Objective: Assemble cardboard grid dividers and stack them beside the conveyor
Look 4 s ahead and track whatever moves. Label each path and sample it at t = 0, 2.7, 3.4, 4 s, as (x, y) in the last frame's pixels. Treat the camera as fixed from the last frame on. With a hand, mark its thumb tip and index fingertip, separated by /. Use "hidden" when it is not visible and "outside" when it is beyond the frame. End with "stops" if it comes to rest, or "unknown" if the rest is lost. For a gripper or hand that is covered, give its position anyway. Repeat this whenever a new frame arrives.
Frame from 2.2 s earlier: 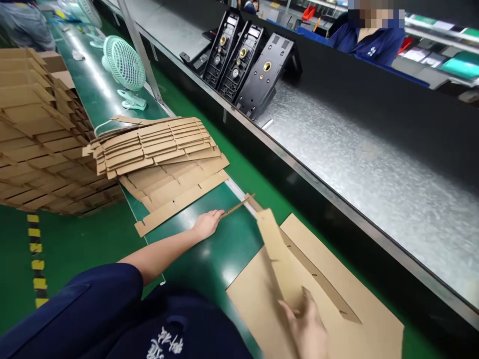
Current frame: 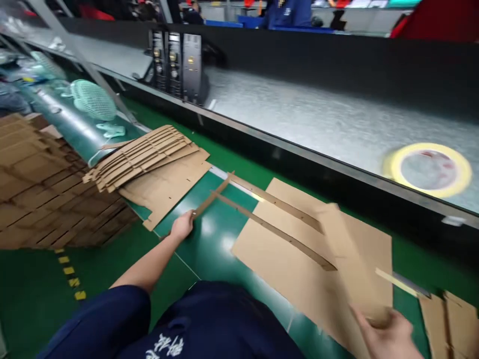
short slotted cardboard strip: (212, 197) (202, 206) (200, 202) (201, 199)
long slotted cardboard strip: (350, 264) (313, 250) (228, 261) (226, 265)
left hand: (191, 218)/(194, 213) (173, 232)/(177, 228) (168, 235)/(171, 221) (170, 235)/(174, 223)
right hand: (355, 302)/(381, 307) (319, 297)/(340, 288) (226, 270)/(226, 263) (225, 273)/(226, 268)

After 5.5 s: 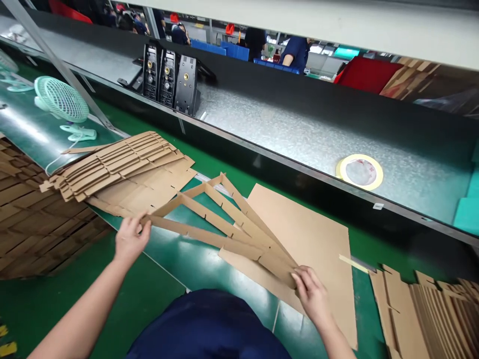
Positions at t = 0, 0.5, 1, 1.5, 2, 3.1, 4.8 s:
short slotted cardboard strip: (185, 196) (155, 228) (188, 210) (191, 210) (192, 209) (192, 210) (195, 212)
long slotted cardboard strip: (256, 221) (221, 284) (244, 251) (244, 251) (244, 251) (244, 251) (224, 287)
long slotted cardboard strip: (247, 225) (232, 263) (238, 240) (237, 248) (238, 244) (246, 254) (246, 254)
long slotted cardboard strip: (234, 232) (239, 244) (239, 224) (239, 230) (240, 228) (245, 215) (244, 223)
long slotted cardboard strip: (221, 242) (250, 234) (248, 201) stops
left hand: (148, 221)/(145, 212) (181, 167)/(177, 154) (188, 226)/(185, 217) (192, 225)/(189, 217) (194, 224)/(191, 216) (193, 225)/(191, 217) (196, 226)/(194, 220)
right hand: (295, 277)/(291, 273) (302, 271)/(305, 282) (320, 242)/(316, 243) (286, 272)/(287, 252) (284, 248)/(283, 247) (297, 227)/(293, 217) (298, 294)/(297, 282)

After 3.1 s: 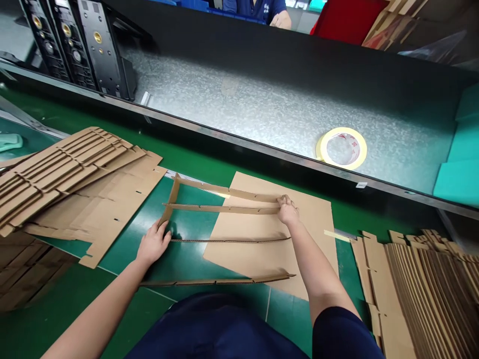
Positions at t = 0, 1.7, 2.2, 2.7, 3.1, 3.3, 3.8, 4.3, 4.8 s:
short slotted cardboard strip: (166, 214) (170, 217) (157, 234) (155, 242) stops
long slotted cardboard strip: (217, 282) (211, 290) (221, 284) (221, 284) (221, 284) (221, 284) (190, 288) stops
long slotted cardboard strip: (227, 209) (222, 222) stops
short slotted cardboard strip: (125, 215) (125, 215) (125, 215) (132, 203) (196, 222) (262, 240) (311, 240) (300, 232) (300, 232)
left hand: (168, 231)/(167, 222) (171, 233)/(171, 225) (149, 229)/(147, 219) (121, 235)/(112, 227) (174, 264)/(178, 243) (226, 292)/(230, 261) (273, 303)/(282, 288) (271, 301)/(286, 292) (273, 301)/(287, 293)
right hand: (282, 212)/(278, 201) (288, 279)/(286, 266) (287, 270)/(285, 260) unknown

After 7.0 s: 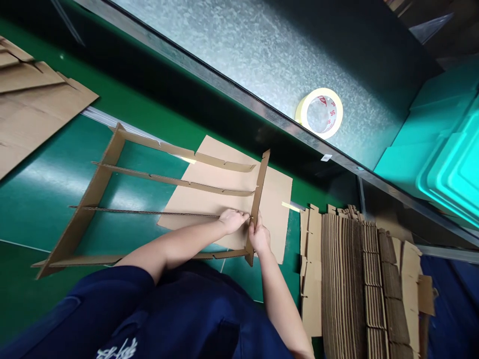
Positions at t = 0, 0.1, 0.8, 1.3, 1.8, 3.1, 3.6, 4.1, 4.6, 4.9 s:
long slotted cardboard strip: (165, 213) (165, 213) (164, 212) (156, 208) stops
long slotted cardboard strip: (187, 155) (187, 155) (187, 155) (187, 155) (187, 155) (183, 145) stops
left hand: (241, 220)/(244, 219) (241, 220)/(244, 219) (244, 220)/(247, 218) (238, 190)/(245, 189) (238, 188)/(257, 180) (235, 161)/(246, 155) (237, 161)/(255, 152) (238, 163)/(252, 156) (237, 166)/(252, 157) (246, 166)/(253, 160)
right hand: (253, 223)/(259, 211) (253, 223)/(259, 211) (254, 224)/(257, 213) (255, 226)/(257, 215) (254, 226)/(257, 216) (256, 188)/(256, 187) (256, 187)/(254, 187) (254, 187)/(256, 182) (254, 193)/(257, 180) (254, 195)/(257, 180)

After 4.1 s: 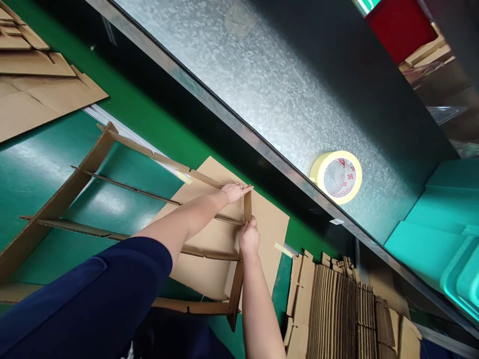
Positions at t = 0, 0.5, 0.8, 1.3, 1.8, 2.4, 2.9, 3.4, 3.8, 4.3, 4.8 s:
short slotted cardboard strip: (52, 209) (52, 209) (52, 209) (52, 209) (52, 209) (52, 209) (52, 209) (49, 208) (59, 203) (37, 212) (37, 212)
long slotted cardboard strip: (165, 199) (165, 199) (165, 199) (163, 201) (164, 201) (77, 246) stops
short slotted cardboard strip: (241, 254) (240, 255) (240, 257) (240, 263) (241, 263) (250, 252) (255, 316) outside outside outside outside
short slotted cardboard strip: hidden hidden hidden hidden hidden hidden hidden (18, 125) (18, 125) (18, 125) (5, 119)
left hand: (236, 193)/(252, 188) (235, 195)/(252, 189) (244, 199)/(253, 194) (231, 227)/(236, 225) (236, 228)/(237, 225) (246, 214)/(251, 202) (117, 230)/(118, 207) (73, 243)/(86, 223) (68, 239)/(78, 215) outside outside
right hand: (249, 224)/(251, 217) (247, 232)/(252, 215) (247, 233)/(253, 216) (245, 236)/(253, 217) (243, 234)/(251, 216) (244, 252)/(249, 241) (240, 286)/(248, 271) (230, 303)/(235, 291) (218, 309)/(239, 291) unknown

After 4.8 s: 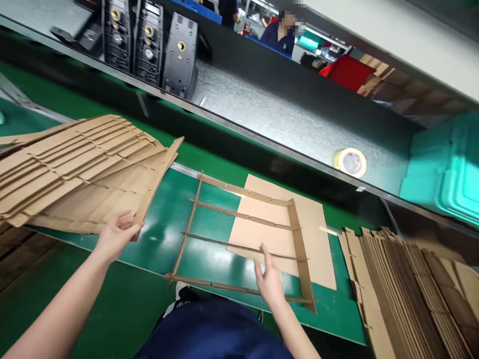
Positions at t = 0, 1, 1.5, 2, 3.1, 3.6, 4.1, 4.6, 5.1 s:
short slotted cardboard strip: (187, 231) (192, 222) hidden hidden (190, 225) stops
short slotted cardboard strip: (156, 185) (289, 241) (281, 238) (281, 239) (276, 247) stops
left hand: (146, 224)/(137, 213) (208, 259)/(206, 238) unknown
right hand: (256, 260)/(259, 244) (291, 276)/(290, 273) (281, 275)/(281, 271) (281, 274)/(281, 270) (278, 236)/(279, 227) (277, 217)/(281, 209) (275, 213)/(277, 205) (277, 213)/(279, 206) (278, 220)/(276, 217)

